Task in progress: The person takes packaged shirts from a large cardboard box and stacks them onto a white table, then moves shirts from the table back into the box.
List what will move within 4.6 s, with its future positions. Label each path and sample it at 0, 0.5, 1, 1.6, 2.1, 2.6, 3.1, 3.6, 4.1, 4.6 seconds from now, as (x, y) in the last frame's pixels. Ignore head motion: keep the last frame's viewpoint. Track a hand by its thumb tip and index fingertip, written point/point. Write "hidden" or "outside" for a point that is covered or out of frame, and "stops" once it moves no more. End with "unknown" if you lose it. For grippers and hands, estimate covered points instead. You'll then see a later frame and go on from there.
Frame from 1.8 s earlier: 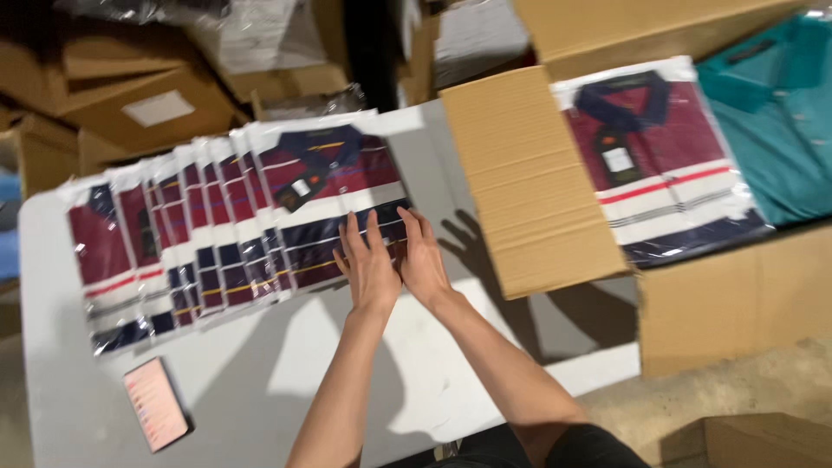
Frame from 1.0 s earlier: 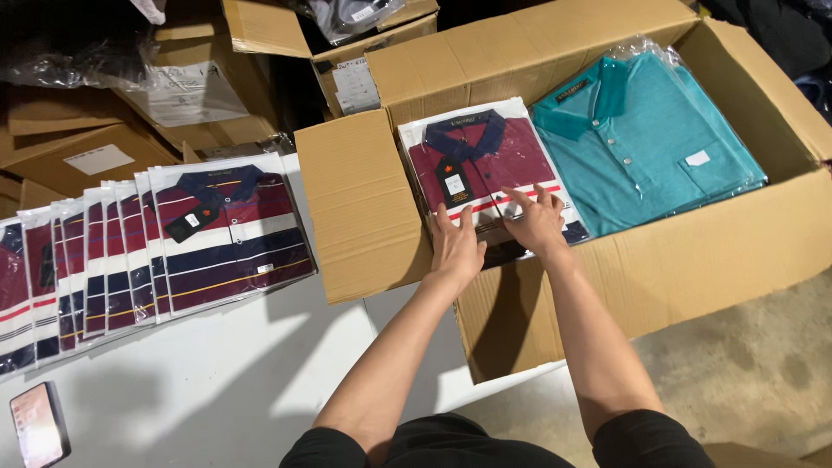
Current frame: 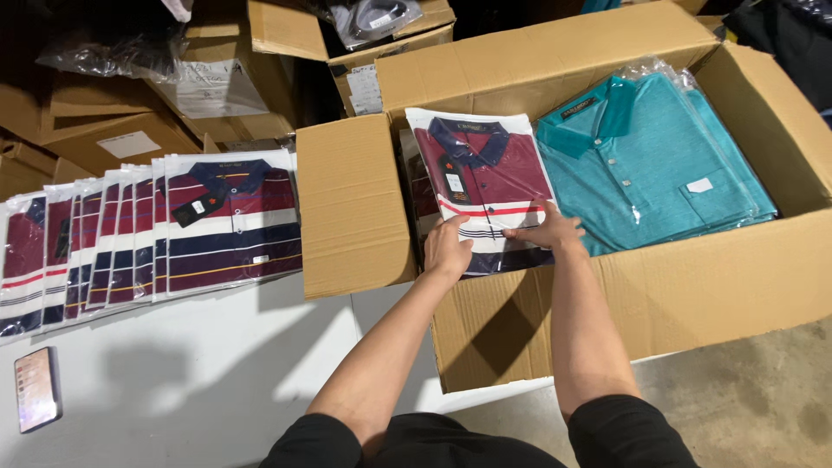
packaged maroon polo with red stripe: (484, 190) (487, 179) (429, 166) (257, 185) (232, 203) (260, 216) (256, 218) (240, 226) stops
large open cardboard box: (578, 195) (578, 195) (578, 195) (578, 195) (578, 195) (578, 195) (578, 195) (578, 195) (578, 195) (589, 175)
left hand: (471, 243)/(466, 218) (449, 236)/(448, 198) (380, 237)/(372, 191) (192, 259)/(166, 215) (170, 285)/(151, 233) (198, 267)/(188, 236) (233, 275)/(215, 244) (246, 268)/(231, 235) (437, 271)/(383, 248) (434, 260)/(416, 228)
right hand: (499, 236)/(535, 201) (528, 210)/(537, 187) (483, 201)/(489, 173) (310, 219)/(309, 190) (276, 232)/(271, 210) (298, 245)/(302, 225) (261, 261)/(274, 234) (242, 254)/(255, 227) (516, 272)/(586, 293) (557, 255)/(607, 263)

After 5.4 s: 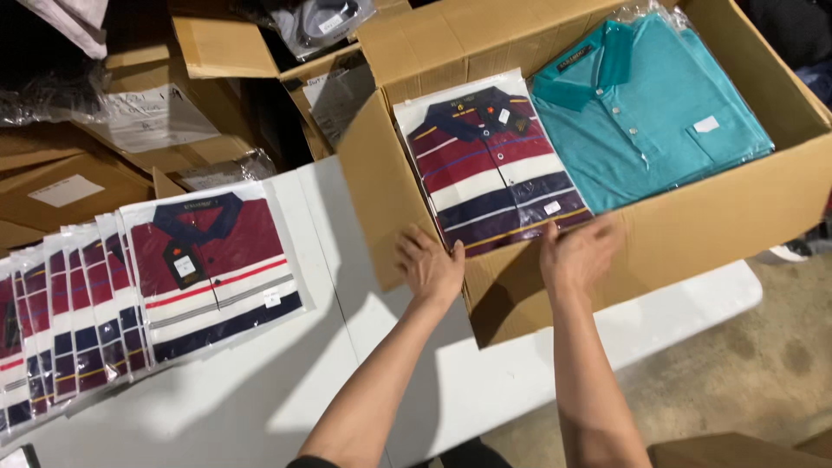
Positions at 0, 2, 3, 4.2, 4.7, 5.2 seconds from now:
large open cardboard box: (598, 156) (442, 188) stops
packaged maroon and navy striped polo: (491, 169) (395, 148) (249, 241) (225, 254) stops
left hand: (460, 239)/(411, 221) (366, 253)/(345, 188) (189, 302)/(179, 278) (268, 283)/(246, 264) (478, 224)/(469, 199) (493, 220)/(440, 202)
right hand: (556, 222)/(610, 217) (454, 189)/(435, 155) (308, 267)/(303, 247) (283, 274)/(272, 253) (512, 194)/(521, 179) (514, 221)/(551, 174)

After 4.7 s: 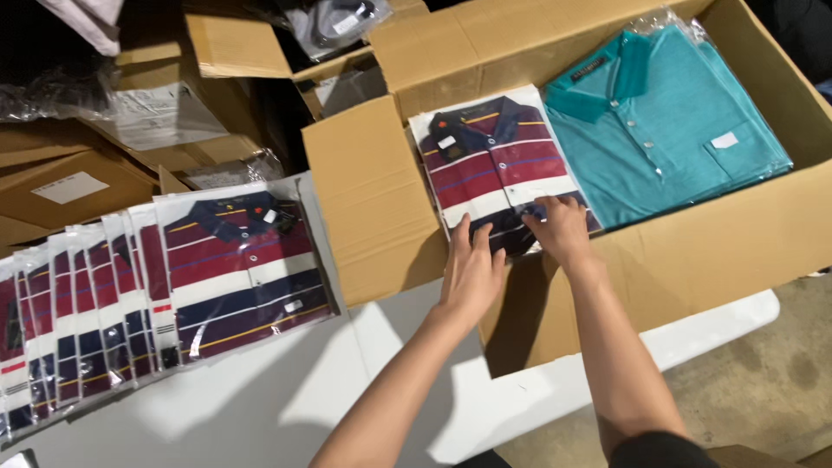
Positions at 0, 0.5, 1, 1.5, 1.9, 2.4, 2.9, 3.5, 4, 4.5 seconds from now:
packaged maroon and navy striped polo: (501, 175) (494, 178) (493, 180) (525, 126) (424, 179) (279, 232) (242, 262) (249, 256) (242, 257) (237, 266)
left hand: (498, 248)/(488, 223) (509, 242)/(454, 222) (490, 237)/(467, 213) (491, 237)/(485, 184) (417, 305)/(393, 240) (247, 354)/(212, 297) (199, 339)/(185, 302) (231, 319)/(204, 293) (252, 323)/(231, 292) (283, 301)/(269, 273)
right hand: (527, 215)/(536, 199) (528, 242)/(566, 195) (537, 225)/(554, 186) (573, 190)/(564, 161) (500, 217)/(487, 190) (357, 284)/(346, 260) (299, 301)/(294, 271) (312, 299)/(319, 270) (277, 322)/(268, 286) (312, 298)/(302, 274)

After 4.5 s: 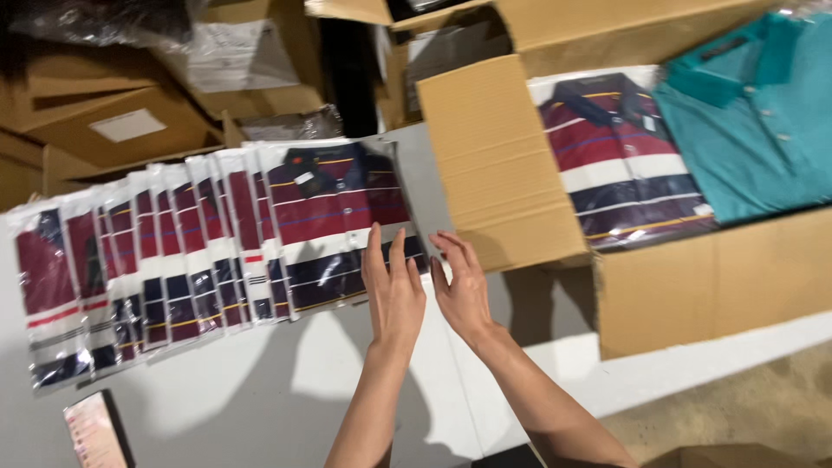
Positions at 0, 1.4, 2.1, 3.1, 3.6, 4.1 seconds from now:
packaged maroon and navy striped polo: (621, 159) (606, 150) (599, 141) (579, 145) (376, 210) (354, 207)
left hand: (410, 261)/(399, 230) (601, 213)/(562, 189) (617, 218)/(602, 186) (546, 242)/(535, 196) (364, 294)/(340, 258) (325, 275)/(313, 243)
right hand: (439, 260)/(434, 235) (624, 214)/(641, 173) (643, 181)/(632, 155) (646, 201)/(641, 165) (450, 245)/(430, 217) (412, 241)/(400, 218)

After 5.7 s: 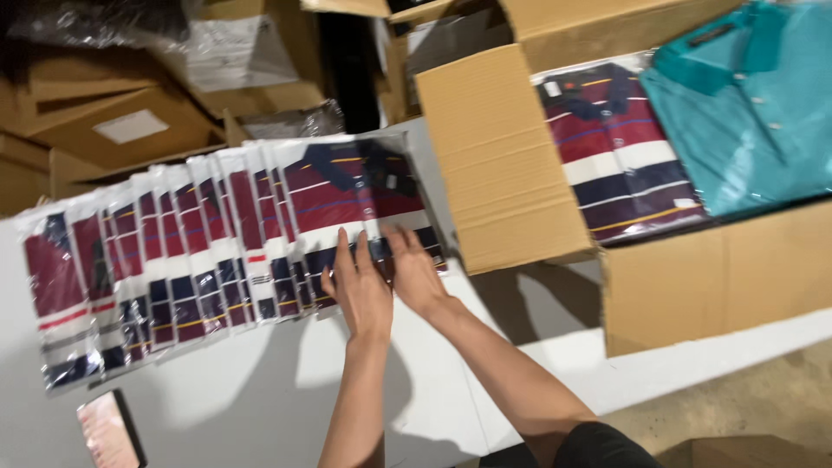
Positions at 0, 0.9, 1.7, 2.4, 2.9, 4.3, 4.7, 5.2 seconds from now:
packaged maroon and navy striped polo: (619, 149) (590, 147) (598, 155) (596, 157) (610, 152) (472, 199) (369, 221) (376, 209)
left hand: (378, 269)/(363, 234) (618, 219)/(578, 200) (628, 209)/(555, 197) (615, 186)/(550, 188) (618, 182)/(586, 148) (455, 272)/(457, 233) (348, 289)/(341, 253) (345, 263)/(341, 238)
right hand: (401, 263)/(388, 224) (629, 205)/(643, 185) (633, 196)/(673, 179) (646, 179)/(675, 171) (683, 181)/(678, 153) (541, 254)/(521, 229) (419, 264)/(399, 248) (428, 246)/(419, 229)

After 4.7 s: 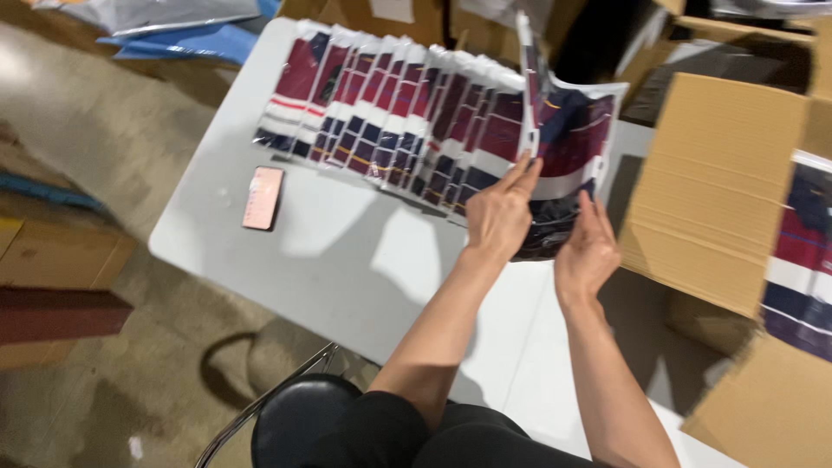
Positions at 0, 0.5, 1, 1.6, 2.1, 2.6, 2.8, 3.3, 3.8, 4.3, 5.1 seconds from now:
packaged maroon and navy striped polo: (566, 159) (562, 161) (555, 174) (553, 177) (553, 178) (562, 181) stops
packaged maroon and navy striped polo: (802, 254) (802, 254) (802, 254) (802, 254) (802, 254) (802, 254) (802, 254) (802, 254) (829, 263) (831, 270) outside
left hand: (516, 195)/(536, 162) (511, 184)/(526, 162) (506, 205)/(509, 175) (504, 248)/(526, 207) (496, 236)/(526, 208) (557, 248)/(573, 201) (658, 268)/(680, 231) (812, 317)/(802, 284) (782, 323)/(724, 267) (804, 315)/(735, 254) outside
right hand: (582, 218)/(578, 192) (583, 221)/(586, 202) (587, 251)/(593, 237) (527, 230)/(541, 206) (523, 233)/(533, 207) (571, 251)/(573, 223) (689, 279)/(698, 253) (820, 296)/(824, 305) (814, 326)/outside (830, 319)/outside outside

